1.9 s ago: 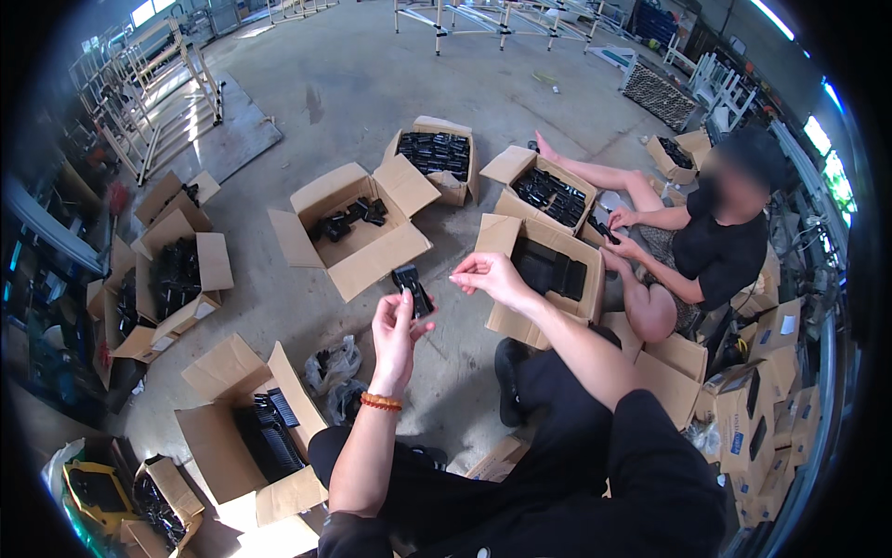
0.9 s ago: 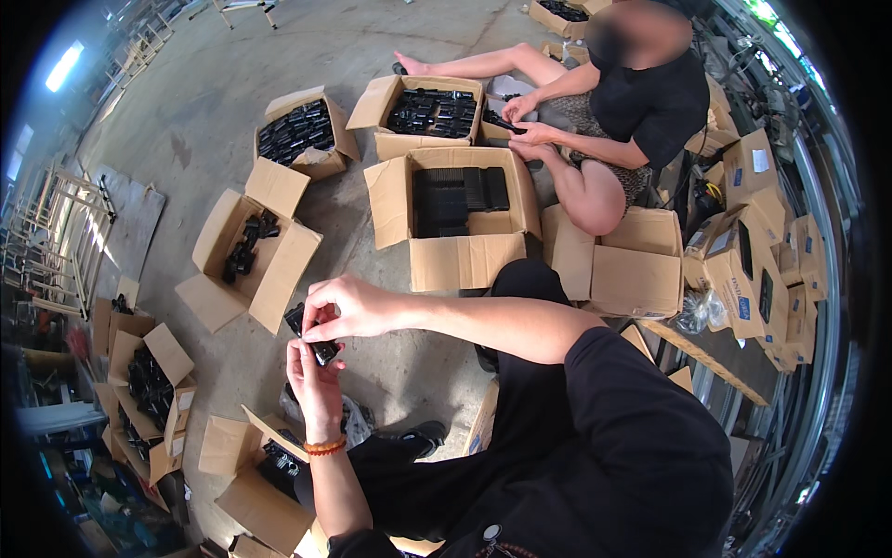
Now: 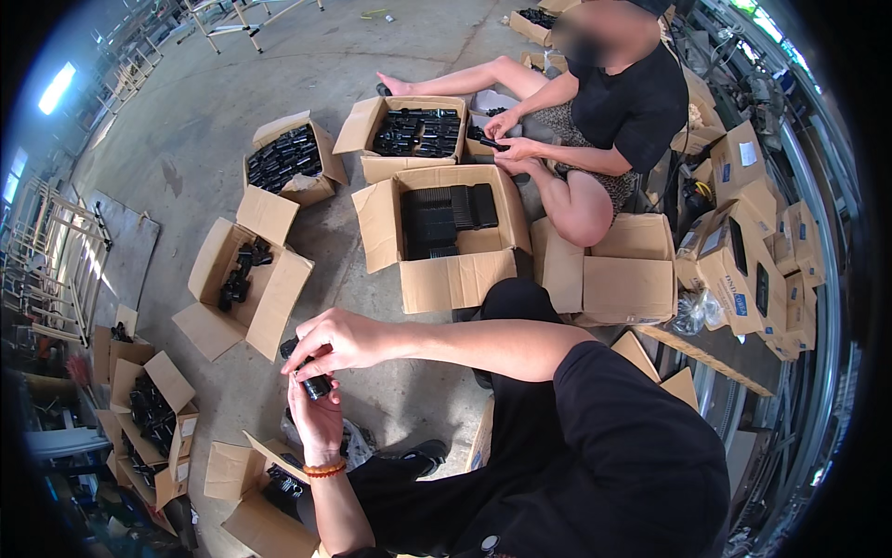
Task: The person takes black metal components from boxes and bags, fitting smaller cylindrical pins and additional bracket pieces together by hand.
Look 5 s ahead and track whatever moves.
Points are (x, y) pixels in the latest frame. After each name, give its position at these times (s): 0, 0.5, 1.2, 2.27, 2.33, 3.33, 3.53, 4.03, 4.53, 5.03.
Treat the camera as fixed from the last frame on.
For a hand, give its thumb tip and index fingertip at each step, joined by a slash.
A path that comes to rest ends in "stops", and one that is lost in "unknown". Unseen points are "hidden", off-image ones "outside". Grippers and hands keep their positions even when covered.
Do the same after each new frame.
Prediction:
black metal pipe bracket: (307, 368) (309, 368) (305, 366) (315, 356) (313, 362) (321, 358) (316, 359) (317, 355) (331, 339) (389, 300)
left hand: (291, 379)/(302, 359) (294, 378)/(301, 357) (294, 376)/(303, 359) (298, 371)/(314, 365) (299, 371)/(317, 360) (308, 367)/(327, 360) (301, 370)/(319, 363) (302, 369)/(320, 360) (327, 351)/(331, 347) (360, 377)/(347, 370)
right hand: (306, 381)/(293, 372) (307, 382)/(300, 368) (309, 380)/(291, 367) (313, 374)/(292, 359) (316, 371)/(303, 359) (321, 368)/(313, 358) (322, 372)/(301, 353) (325, 367)/(310, 357) (320, 335)/(318, 332) (376, 295)/(382, 296)

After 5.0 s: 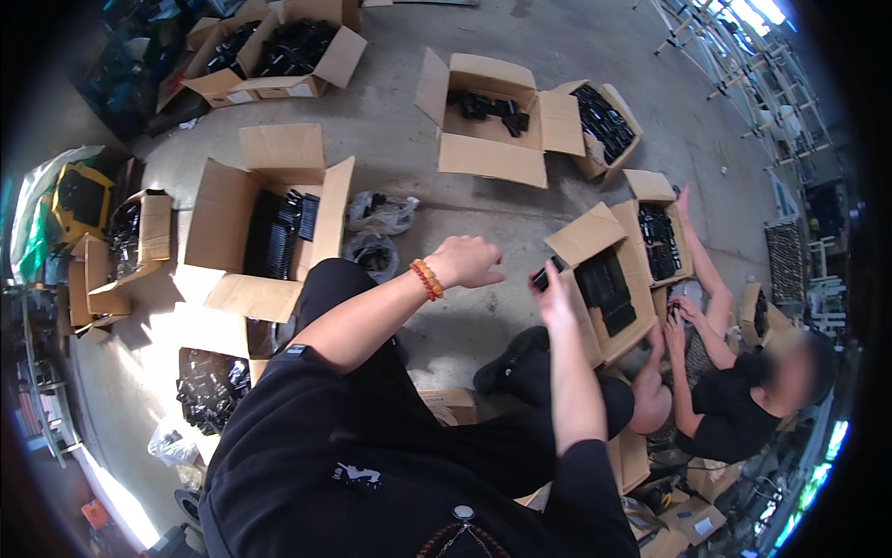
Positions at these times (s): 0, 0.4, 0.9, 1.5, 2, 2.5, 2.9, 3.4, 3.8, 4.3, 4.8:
black metal pipe bracket: (546, 275) (477, 319) hidden hidden hidden hidden hidden hidden hidden hidden hidden
black metal pipe bracket: hidden hidden hidden hidden hidden hidden (310, 257) (277, 260) (268, 257) (263, 232) (513, 216)
small metal bolt: hidden hidden hidden hidden hidden hidden hidden hidden hidden (395, 221) (558, 220)
left hand: (503, 281)/(494, 263) (489, 299)/(475, 285) (483, 298)/(471, 284) (422, 285)/(420, 275) (296, 247)/(298, 231) (309, 242)/(311, 240) (308, 263)/(309, 257) (273, 263)/(274, 253) (263, 258)/(265, 243) (251, 237)/(266, 208) (507, 196)/(523, 212)
right hand: (550, 263)/(547, 267) (482, 303)/(476, 310) (544, 172)/(531, 173) (397, 269)/(397, 266) (395, 276)/(395, 276) (415, 277)/(413, 281) (378, 270)/(379, 266) (373, 284)/(370, 276) (370, 288)/(369, 288) (399, 215)/(400, 222) (560, 220)/(557, 226)

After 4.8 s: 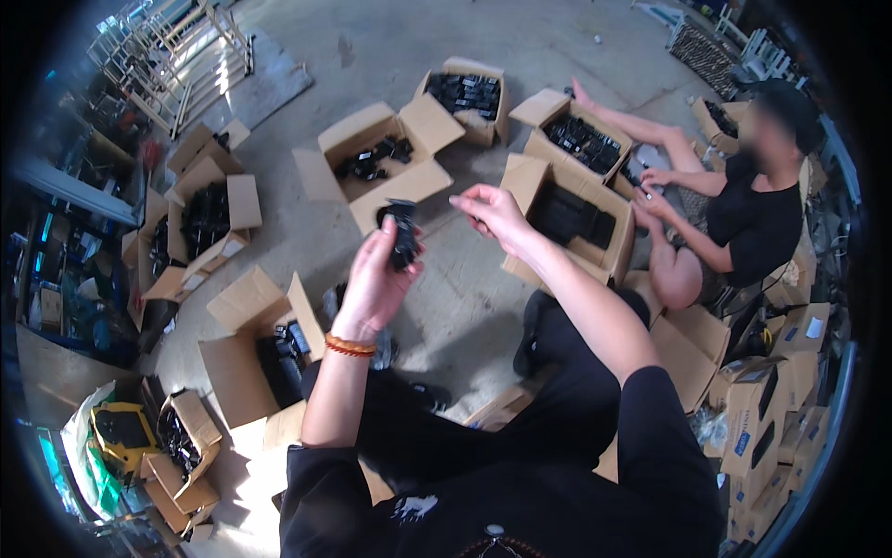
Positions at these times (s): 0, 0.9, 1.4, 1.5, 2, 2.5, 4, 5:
black metal pipe bracket: (400, 233) (429, 241) (435, 244) (438, 245) (442, 247) (447, 248) (459, 261) (445, 243)
small metal bolt: (454, 204) (466, 238) (453, 238) (457, 231) (450, 232) (455, 228) (465, 235) hidden
left hand: (382, 224)/(407, 224) (407, 217)/(434, 206) (410, 219)/(451, 218) (416, 220)/(454, 219) (424, 224)/(455, 230) (429, 226)/(460, 223) (459, 272)/(463, 228) (440, 236)/(441, 206)
right hand: (455, 202)/(460, 208) (475, 230)/(465, 236) (463, 238)/(451, 233) (467, 230)/(457, 220) (461, 228)/(449, 222) (469, 225)/(454, 218) (481, 232)/(466, 226) (461, 243)/(455, 238)

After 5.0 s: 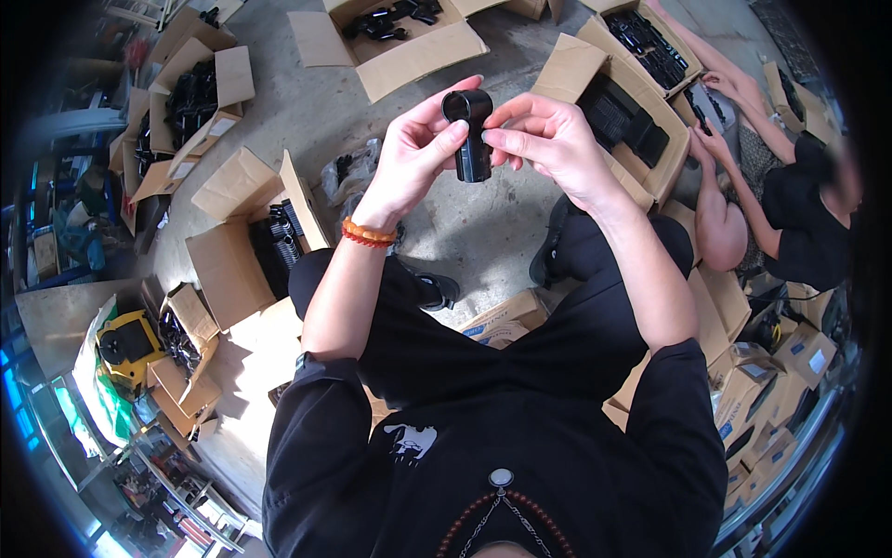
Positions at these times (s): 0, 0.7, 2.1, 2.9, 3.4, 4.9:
black metal pipe bracket: (470, 133) (453, 118) (432, 119) (390, 111) (327, 84) (346, 81)
left hand: (464, 123)/(469, 80) (460, 112)/(439, 78) (413, 140)/(409, 103) (381, 124)/(395, 111) (325, 98)/(338, 87) (331, 92)/(362, 78)
right hand: (495, 137)/(486, 128) (480, 130)/(470, 117) (447, 108)/(436, 118) (447, 64)/(436, 75) (375, 158)/(373, 151) (436, 71)/(433, 60)

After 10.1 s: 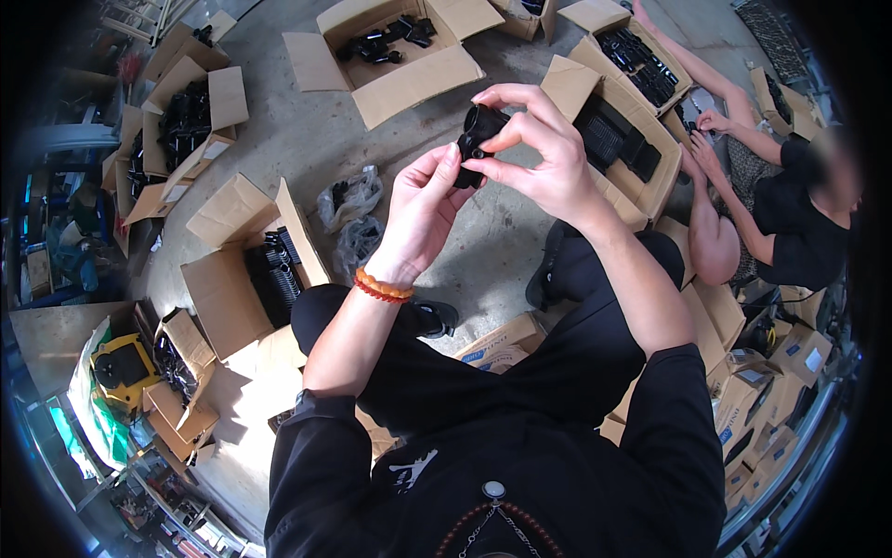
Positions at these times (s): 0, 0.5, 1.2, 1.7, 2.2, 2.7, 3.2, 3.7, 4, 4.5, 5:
black metal pipe bracket: (478, 144) (470, 147) (465, 146) (474, 145) (464, 143) (502, 197) hidden hidden hidden hidden hidden
left hand: (443, 151)/(467, 145) (432, 144)/(465, 145) (435, 146)/(462, 141) (438, 147)/(465, 139) (461, 161)/(455, 137) (463, 232)/(447, 210) (433, 250)/(418, 239) (253, 290)/(252, 287) (311, 273)/(301, 259) (305, 258)/(305, 254) (318, 274)/(312, 270)
right hand: (482, 160)/(472, 141) (477, 164)/(484, 148) (473, 168)/(473, 139) (476, 164)/(480, 126) (473, 143)/(456, 139) (492, 189)/(489, 195) (429, 23)/(431, 38) (462, 198)/(466, 201) (459, 209)/(461, 215) (454, 219)/(457, 225) (444, 227)/(448, 231)

